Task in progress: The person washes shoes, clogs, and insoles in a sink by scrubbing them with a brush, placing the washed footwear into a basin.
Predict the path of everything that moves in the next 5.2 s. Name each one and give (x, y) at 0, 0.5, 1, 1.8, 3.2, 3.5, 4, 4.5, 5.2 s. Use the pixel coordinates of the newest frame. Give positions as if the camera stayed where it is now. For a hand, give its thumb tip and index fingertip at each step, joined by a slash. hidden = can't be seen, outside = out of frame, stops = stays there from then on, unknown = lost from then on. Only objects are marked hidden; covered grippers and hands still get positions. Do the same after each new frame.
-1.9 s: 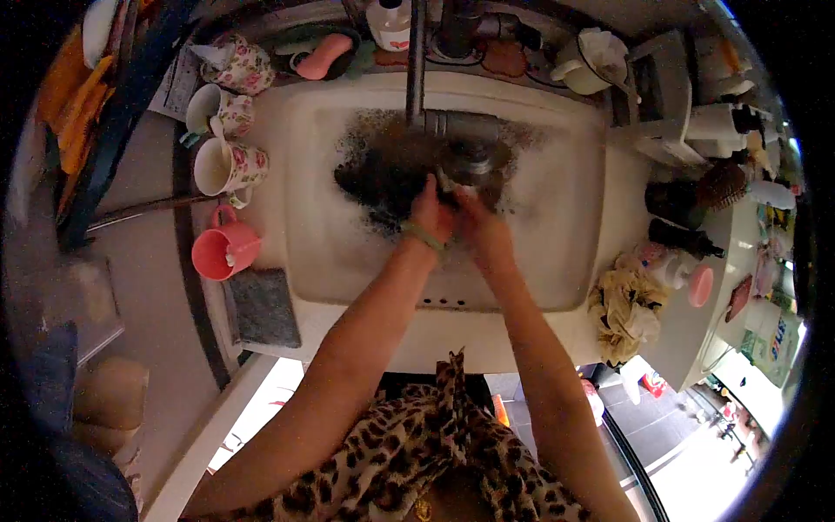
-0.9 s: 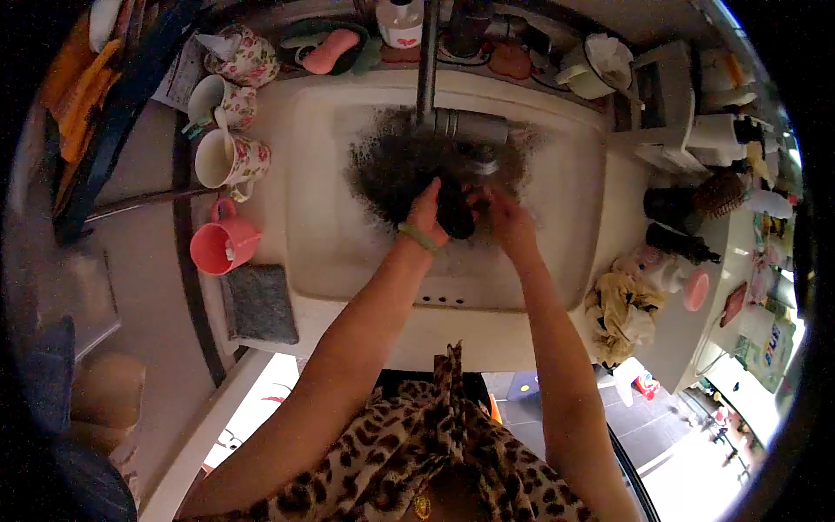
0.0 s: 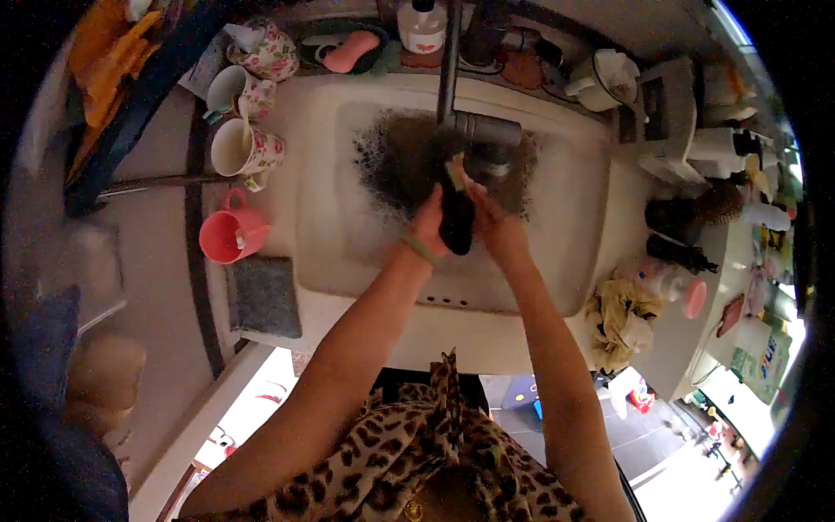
scrub brush with pale yellow bristles: (459, 176) (489, 177) (519, 179) (463, 188) (469, 171) (464, 186) (454, 201) (449, 181) (438, 211)
dark gray shoe insole: (454, 202) (437, 195) (448, 192) (440, 180) (438, 204) (442, 211) (433, 229) (430, 231) (422, 232)
left hand: (436, 181)/(466, 181) (429, 178)/(429, 176) (433, 178)/(441, 180) (430, 173)/(447, 175) (426, 182)/(447, 187) (429, 194)/(444, 188) (425, 165)/(456, 170) (400, 168)/(431, 174) (406, 167)/(442, 174)
right hand: (477, 216)/(474, 194) (486, 212)/(480, 190) (518, 222)/(519, 198) (474, 228)/(473, 207) (476, 207)/(476, 182) (460, 216)/(470, 195) (458, 236)/(465, 209) (463, 227)/(463, 209) (455, 247)/(451, 230)

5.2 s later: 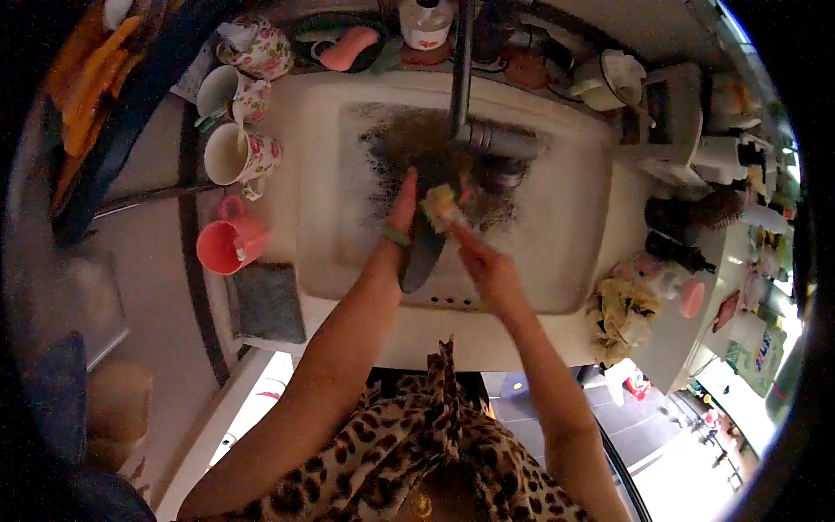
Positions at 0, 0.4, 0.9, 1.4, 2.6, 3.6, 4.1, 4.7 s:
scrub brush with pale yellow bristles: (445, 211) (489, 194) hidden hidden hidden (477, 200) (457, 217) (477, 200)
dark gray shoe insole: (427, 232) (444, 247) (545, 317) (531, 409) hidden hidden hidden hidden
dark gray shoe insole: hidden hidden hidden hidden hidden (437, 197) (406, 179) (423, 186)
left hand: (410, 166)/(446, 172) (422, 178)/(471, 187) (559, 280)/(550, 259) (453, 208)/(448, 190) (441, 206)/(436, 203) (434, 187)/(460, 184) (415, 173)/(443, 176) (436, 180)/(461, 182)
right hand: (463, 249)/(458, 231) (497, 219)/(501, 196) (534, 369)/(546, 334) (533, 420)/(534, 406) (505, 223)/(522, 192) (479, 227)/(475, 201) (465, 253)/(461, 226) (479, 236)/(472, 209)

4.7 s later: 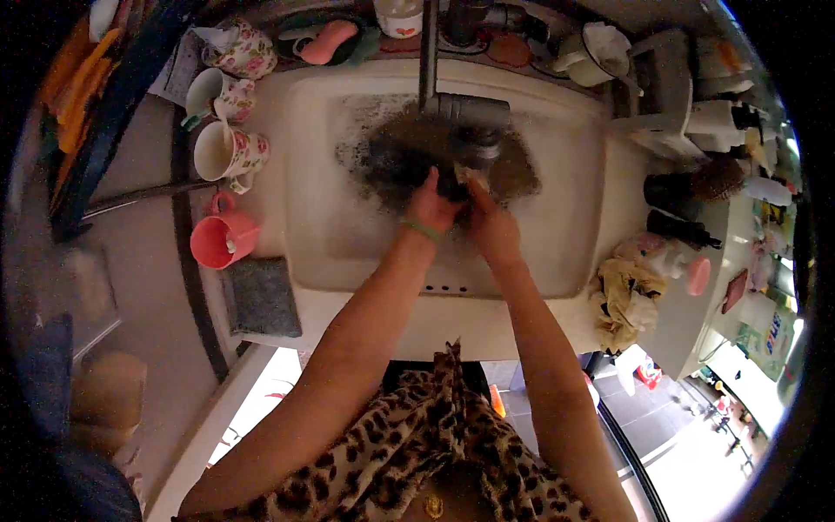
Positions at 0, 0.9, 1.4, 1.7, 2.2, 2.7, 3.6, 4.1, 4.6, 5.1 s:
scrub brush with pale yellow bristles: (468, 180) (479, 182) (451, 182) (438, 201) (444, 187) (454, 170) (445, 164) (441, 170) (475, 180) (440, 127)
dark gray shoe insole: (415, 171) (432, 179) (430, 191) (418, 193) (434, 199) (442, 200) (430, 226) (426, 216) (422, 201) (428, 160)
left hand: (427, 164)/(452, 165) (444, 176)/(461, 175) (413, 164)/(436, 163) (404, 159)/(441, 157) (417, 166)/(450, 168) (418, 173)/(448, 169) (412, 162)/(431, 168) (403, 156)/(428, 159) (399, 152)/(430, 157) (394, 142)/(398, 145)
right hand: (472, 216)/(464, 189) (486, 215)/(483, 191) (466, 216)/(469, 193) (463, 234)/(457, 211) (466, 221)/(456, 206) (460, 203)/(459, 177) (461, 197)/(462, 179) (453, 209)/(452, 186) (465, 200)/(469, 189) (468, 171)/(471, 159)

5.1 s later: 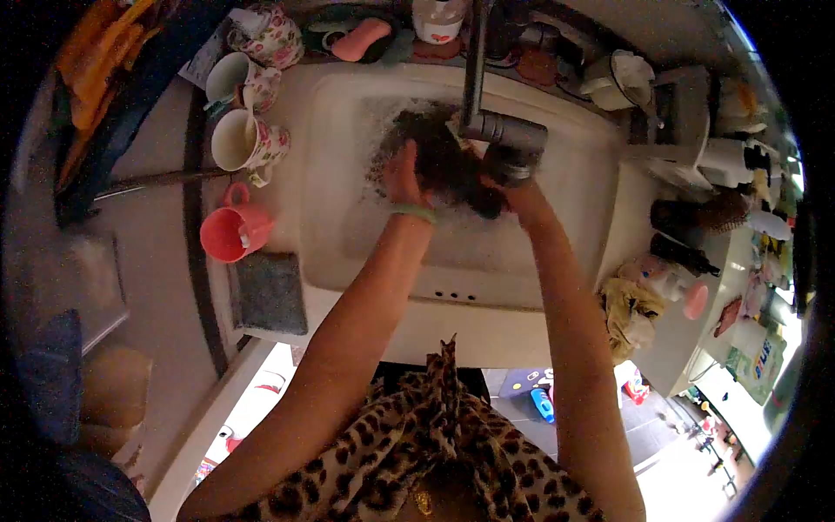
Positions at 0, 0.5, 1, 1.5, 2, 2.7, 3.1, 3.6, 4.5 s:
scrub brush with pale yellow bristles: (461, 136) (477, 152) (490, 166) (462, 194) (466, 170) (455, 216) (453, 221) (459, 202) (453, 224)
dark gray shoe insole: (446, 167) (444, 161) (453, 203) (452, 197) (457, 195) (455, 184) (451, 196) (458, 237) (443, 231)
left hand: (414, 146)/(416, 149) (467, 174)/(471, 169) (440, 183)/(454, 179) (426, 165)/(467, 163) (424, 163)/(459, 162) (422, 169)/(457, 165) (424, 174)/(459, 174) (428, 167)/(459, 170) (420, 170)/(448, 178)
right hand: (486, 182)/(488, 170) (481, 172)/(490, 162) (498, 190)/(504, 182) (485, 223)/(484, 203) (481, 212)/(478, 191) (484, 247)/(478, 230) (483, 253)/(475, 236) (473, 245)/(478, 215) (476, 266)/(474, 246)

